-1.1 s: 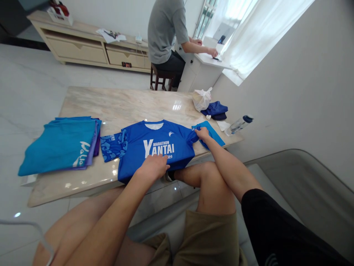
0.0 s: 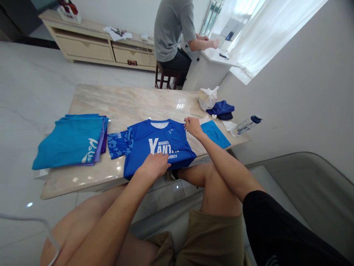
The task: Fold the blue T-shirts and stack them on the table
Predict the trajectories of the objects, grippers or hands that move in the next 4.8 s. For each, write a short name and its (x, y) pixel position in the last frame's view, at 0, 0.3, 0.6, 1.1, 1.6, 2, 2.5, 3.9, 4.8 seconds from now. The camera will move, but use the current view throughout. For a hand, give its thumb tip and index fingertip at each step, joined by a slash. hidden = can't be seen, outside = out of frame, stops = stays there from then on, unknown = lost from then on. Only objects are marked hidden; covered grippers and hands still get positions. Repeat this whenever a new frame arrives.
left hand: (169, 164)/(167, 158) (158, 158)/(156, 154) (128, 150)/(120, 143) (131, 142)/(120, 139) (144, 144)/(145, 137) (146, 152)/(148, 151) (148, 158)/(148, 144) (147, 134)/(146, 127) (149, 150)/(149, 141)
right hand: (185, 119)/(182, 124) (187, 121)/(186, 125) (179, 120)/(179, 123) (189, 123)/(188, 126) (188, 123)/(187, 126) (180, 136)/(176, 135) (174, 144)/(176, 135) (169, 133)/(168, 124) (172, 146)/(171, 137)

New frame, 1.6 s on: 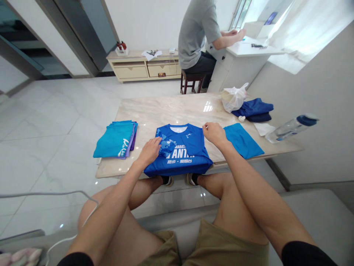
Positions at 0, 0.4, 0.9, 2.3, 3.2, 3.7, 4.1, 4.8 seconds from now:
blue Yantai marathon T-shirt: (179, 149) (178, 150) (177, 152) (178, 148) (178, 148) (179, 154) (178, 153) (177, 125)
left hand: (161, 145)/(163, 139) (163, 152)/(165, 151) (165, 158)/(166, 146) (166, 137)/(166, 130) (167, 151)/(168, 143) (162, 139)/(156, 127) (163, 139)/(159, 136) (150, 108)/(145, 106)
right hand: (204, 126)/(204, 129) (197, 140)/(193, 138) (191, 147)/(194, 138) (187, 136)/(187, 127) (189, 149)/(189, 140) (198, 137)/(199, 127) (199, 138)/(202, 135) (204, 101)/(204, 99)

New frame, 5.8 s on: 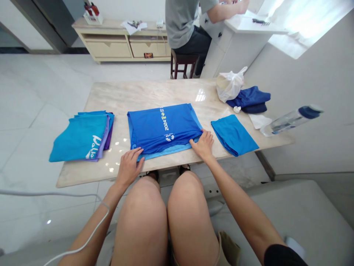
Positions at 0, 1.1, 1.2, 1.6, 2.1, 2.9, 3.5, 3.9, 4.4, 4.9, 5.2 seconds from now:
left hand: (143, 158)/(144, 150) (169, 241)/(170, 214) (162, 224)/(162, 201) (140, 189)/(140, 187) (145, 194)/(138, 188) (145, 196)/(137, 189) (145, 197)/(137, 189) (139, 192)/(133, 187) (135, 194)/(130, 187) (123, 193)/(120, 188) (132, 159)/(135, 157)
right hand: (194, 139)/(202, 131) (193, 191)/(189, 181) (192, 190)/(190, 183) (184, 185)/(189, 178) (185, 188)/(192, 177) (191, 188)/(195, 181) (193, 190)/(197, 181) (193, 185)/(196, 178) (198, 186)/(199, 181) (222, 178)/(222, 176) (205, 139)/(200, 139)

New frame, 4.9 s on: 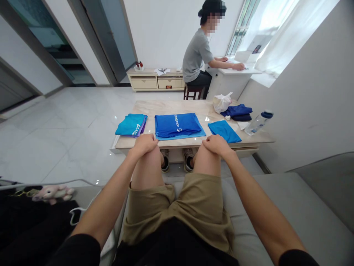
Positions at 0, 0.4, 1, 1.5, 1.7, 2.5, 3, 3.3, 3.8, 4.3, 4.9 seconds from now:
blue Yantai marathon T-shirt: (178, 126) (178, 126) (177, 124) (175, 124) (175, 124) (175, 128) (176, 129) (183, 137) (180, 134) stops
left hand: (156, 139)/(153, 141) (158, 133)/(159, 134) (165, 137)/(167, 136) (166, 134)/(166, 136) (166, 140)/(167, 137) (181, 137)/(177, 136) (193, 143)/(194, 143) (204, 139)/(203, 144) (182, 139)/(182, 142) (168, 142)/(168, 145) (164, 139)/(163, 141)
right hand: (205, 140)/(207, 143) (200, 127)/(197, 128) (193, 131)/(190, 130) (193, 130)/(192, 132) (195, 128)/(198, 128) (200, 132)/(202, 132) (205, 130)/(205, 133) (204, 129)/(207, 134) (191, 118)/(193, 121) (173, 120)/(173, 124) (186, 130)/(187, 131)

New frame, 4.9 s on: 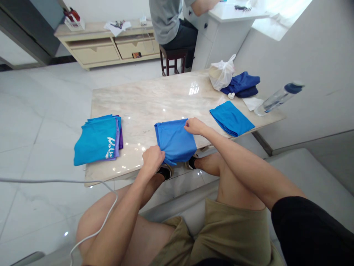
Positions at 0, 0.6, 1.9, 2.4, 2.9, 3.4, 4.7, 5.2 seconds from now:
blue Yantai marathon T-shirt: (176, 140) (175, 139) (177, 143) (172, 125) (162, 128) (162, 128) (175, 140) (173, 138)
left hand: (158, 152)/(156, 153) (168, 162)/(171, 165) (171, 145)/(162, 148) (153, 126)/(149, 127) (136, 123)/(131, 125) (135, 124)/(133, 126) (163, 146)/(159, 148) (161, 144)/(154, 138)
right hand: (185, 128)/(186, 129) (192, 136)/(194, 136) (192, 144)/(195, 141) (191, 112)/(196, 107) (182, 111)/(182, 104) (181, 112)/(185, 112) (186, 139)/(190, 139) (183, 138)/(186, 129)

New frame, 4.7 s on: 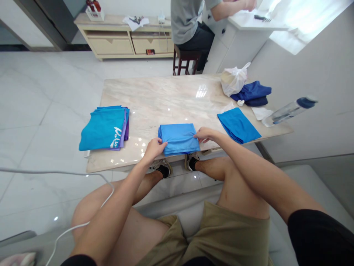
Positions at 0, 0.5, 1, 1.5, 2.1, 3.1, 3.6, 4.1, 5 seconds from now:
blue Yantai marathon T-shirt: (179, 139) (177, 137) (174, 138) (176, 139) (175, 139) (240, 123) stops
left hand: (168, 143)/(163, 145) (166, 141)/(159, 134) (158, 142)/(160, 133) (165, 148)/(163, 144) (165, 144)/(163, 140) (176, 135)/(171, 133) (171, 146)/(165, 140) unknown
right hand: (190, 139)/(195, 140) (189, 137)/(192, 129) (192, 138)/(194, 130) (193, 136)/(192, 134) (185, 132)/(187, 132) (251, 152)/(250, 152) (248, 179)/(236, 171) (225, 208)/(247, 187) (206, 187)/(208, 166)

